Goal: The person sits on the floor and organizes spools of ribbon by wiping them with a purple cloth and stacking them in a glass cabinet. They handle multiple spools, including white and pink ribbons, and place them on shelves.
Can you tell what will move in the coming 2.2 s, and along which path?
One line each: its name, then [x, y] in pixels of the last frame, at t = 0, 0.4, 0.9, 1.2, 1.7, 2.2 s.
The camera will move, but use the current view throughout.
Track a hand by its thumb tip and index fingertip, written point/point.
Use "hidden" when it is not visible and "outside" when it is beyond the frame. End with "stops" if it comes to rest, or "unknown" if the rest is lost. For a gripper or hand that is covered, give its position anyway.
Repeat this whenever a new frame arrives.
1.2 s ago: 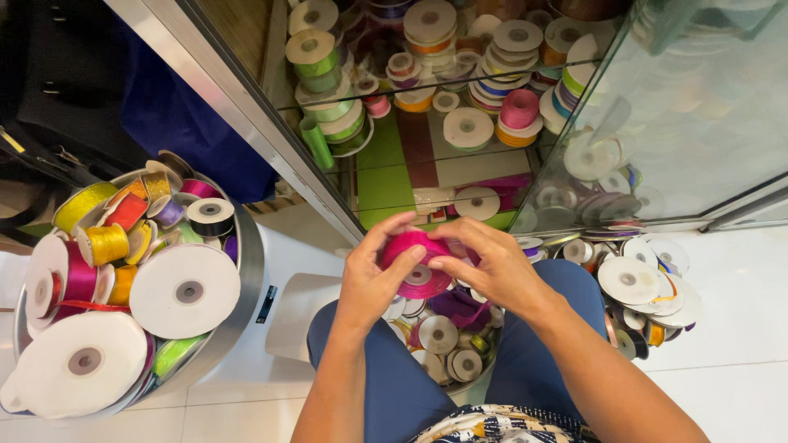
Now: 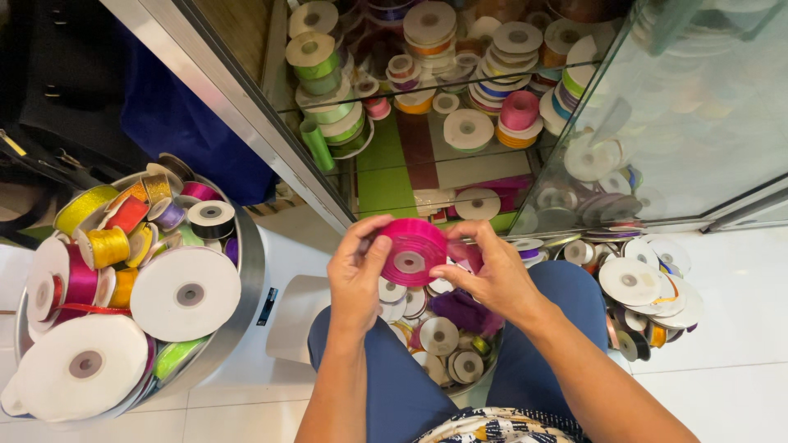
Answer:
left hand: [387, 237]/[388, 217] [390, 239]/[387, 214] [394, 240]/[395, 219] [378, 234]/[382, 212] [419, 248]/[414, 222] [394, 234]/[392, 211]
right hand: [436, 272]/[450, 237] [436, 268]/[449, 240] [438, 269]/[445, 234] [434, 274]/[451, 243] [437, 256]/[432, 238] [434, 266]/[448, 234]

